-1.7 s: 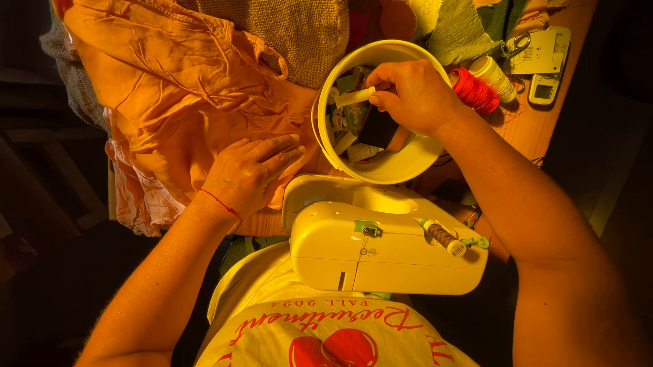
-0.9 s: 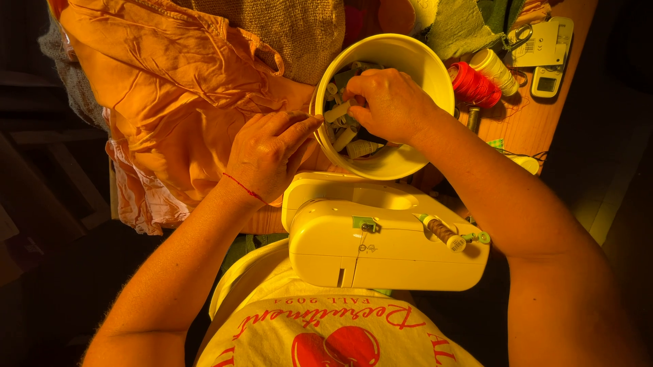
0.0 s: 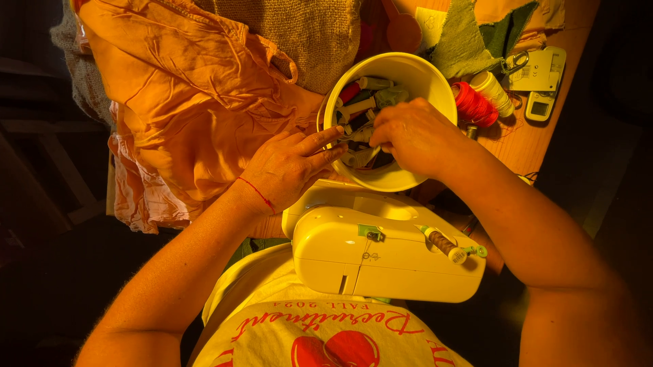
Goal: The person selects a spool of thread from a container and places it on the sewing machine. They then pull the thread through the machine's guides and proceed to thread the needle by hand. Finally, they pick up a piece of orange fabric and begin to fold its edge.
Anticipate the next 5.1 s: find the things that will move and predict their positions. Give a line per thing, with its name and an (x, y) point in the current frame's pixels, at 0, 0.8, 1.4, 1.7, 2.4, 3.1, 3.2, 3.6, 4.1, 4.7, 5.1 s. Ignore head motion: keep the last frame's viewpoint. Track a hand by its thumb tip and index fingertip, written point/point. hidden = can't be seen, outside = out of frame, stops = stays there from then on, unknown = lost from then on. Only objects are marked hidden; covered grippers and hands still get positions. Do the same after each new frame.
white plastic bucket: (390, 121) (389, 120) (394, 128) (393, 127) (393, 126) (393, 123) (392, 126) (450, 68) (504, 20) (525, 7) (482, 114)
white thread spool: hidden hidden hidden hidden (389, 122) (490, 117) (590, 111) outside outside (593, 175) (582, 248)
left hand: (333, 165)/(345, 145) (335, 164)/(347, 144) (341, 168)/(346, 152) (338, 168)/(346, 149) (338, 167)/(348, 146) (346, 171)/(346, 165) (344, 169)/(344, 167) (394, 141)/(398, 130) (474, 18)/(486, 0) (494, 48)/(557, 4) (523, 267)/(542, 256)
right hand: (384, 142)/(382, 147) (390, 115)/(395, 104) (384, 129)/(383, 129) (388, 116)/(387, 120) (394, 132)/(397, 114) (499, 118)/(497, 106) (615, 128)/(608, 93) outside outside (599, 185)/(609, 167) (589, 234)/(611, 199)

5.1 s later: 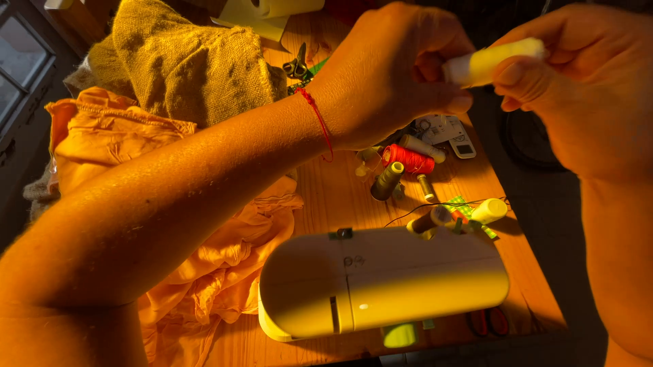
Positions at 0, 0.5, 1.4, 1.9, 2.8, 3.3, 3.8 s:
white plastic bucket: (387, 76) (377, 188) stops
white thread spool: (494, 63) outside outside (532, 261) (412, 208) stops
brown thread spool: (430, 220) (430, 220) (430, 220) (424, 178) (414, 237) (475, 219) (547, 257)
left hand: (465, 109)/(464, 77) outside outside (418, 206)/(432, 173) (421, 238)/(428, 228) (422, 219)/(424, 216) (365, 217)/(373, 231)
right hand: (497, 64)/(499, 49) outside/(481, 328) outside/(453, 353) (547, 263)/(539, 232) (470, 240)/(465, 168) (448, 229)/(452, 213) (546, 279)/(527, 262)

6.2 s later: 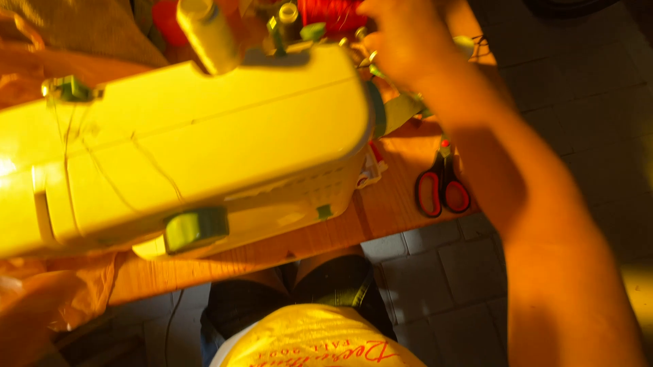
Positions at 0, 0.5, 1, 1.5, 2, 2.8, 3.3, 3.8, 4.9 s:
small metal bobbin: hidden hidden (401, 150) (353, 266) (264, 294) (187, 326) (145, 343) hidden (219, 287)
strand of red thread: hidden hidden hidden hidden (296, 292) (319, 296) (319, 335) (269, 366) (302, 238)
right hand: (366, 40)/(363, 19) (367, 158)/(372, 151) (396, 158)/(397, 140) (363, 269)/(360, 254) (299, 298)/(303, 306) (498, 233)/(479, 248) unknown

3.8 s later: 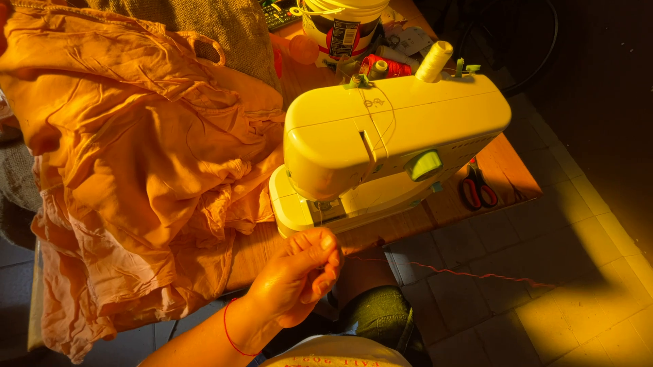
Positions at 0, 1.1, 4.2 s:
strand of red thread: (454, 272) (442, 197) hidden
left hand: (333, 242)/(332, 262) (382, 221)/(386, 234) (360, 232)/(364, 249)
right hand: (584, 253)/(577, 212) (506, 152)/(504, 155) unknown

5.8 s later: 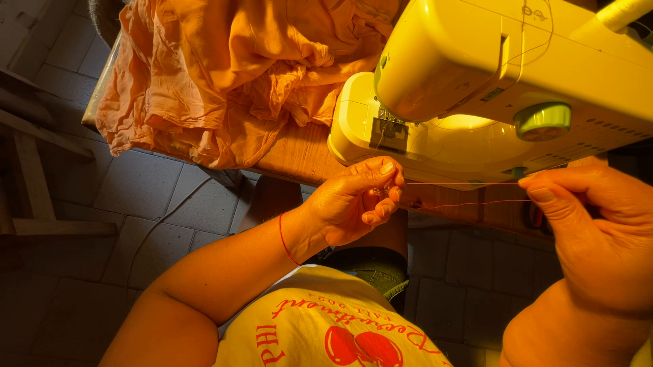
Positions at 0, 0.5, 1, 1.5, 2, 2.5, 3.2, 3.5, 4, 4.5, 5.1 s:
small metal bobbin: (382, 190) (361, 188) (385, 198) (459, 182) (481, 153) (516, 140) (584, 135) (578, 121) outside (547, 230) (523, 217)
strand of red thread: (461, 185) (511, 183) hidden hidden hidden hidden hidden hidden hidden hidden hidden
left hand: (392, 169)/(395, 181) (384, 160)/(388, 172) (362, 130)/(438, 145) (473, 194)/(482, 155) (478, 166)/(481, 148) (513, 153)/(515, 137) (588, 149)/(580, 135) (572, 137)/(571, 123) outside (548, 243)/(549, 223) (518, 230)/(517, 213)

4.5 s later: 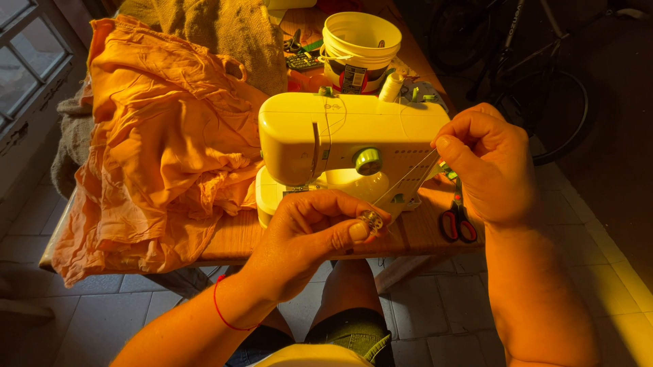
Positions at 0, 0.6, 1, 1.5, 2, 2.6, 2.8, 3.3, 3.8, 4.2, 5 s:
small metal bobbin: (370, 221) (349, 217) (339, 210) (338, 214) (340, 216) (352, 215) (355, 218) (358, 222) (357, 225) (359, 228) (345, 207)
left hand: (368, 228)/(377, 218) (346, 225)/(349, 217) (338, 221)/(340, 210) (338, 223)/(337, 217) (337, 223)/(340, 217) (353, 224)/(349, 210) (352, 233)/(350, 208) (351, 230)/(363, 215) (350, 226)/(357, 220) (347, 228)/(349, 226) (337, 212)/(338, 203)
right hand: (442, 139)/(439, 144) (376, 222)/(362, 179) (378, 199)/(380, 202) (426, 196)/(422, 154) (366, 217)/(365, 216) (359, 217)/(366, 212) (362, 215)/(368, 216) (365, 217)/(368, 214) (362, 221)/(367, 219) (367, 232)/(372, 218) (350, 216)/(351, 220)

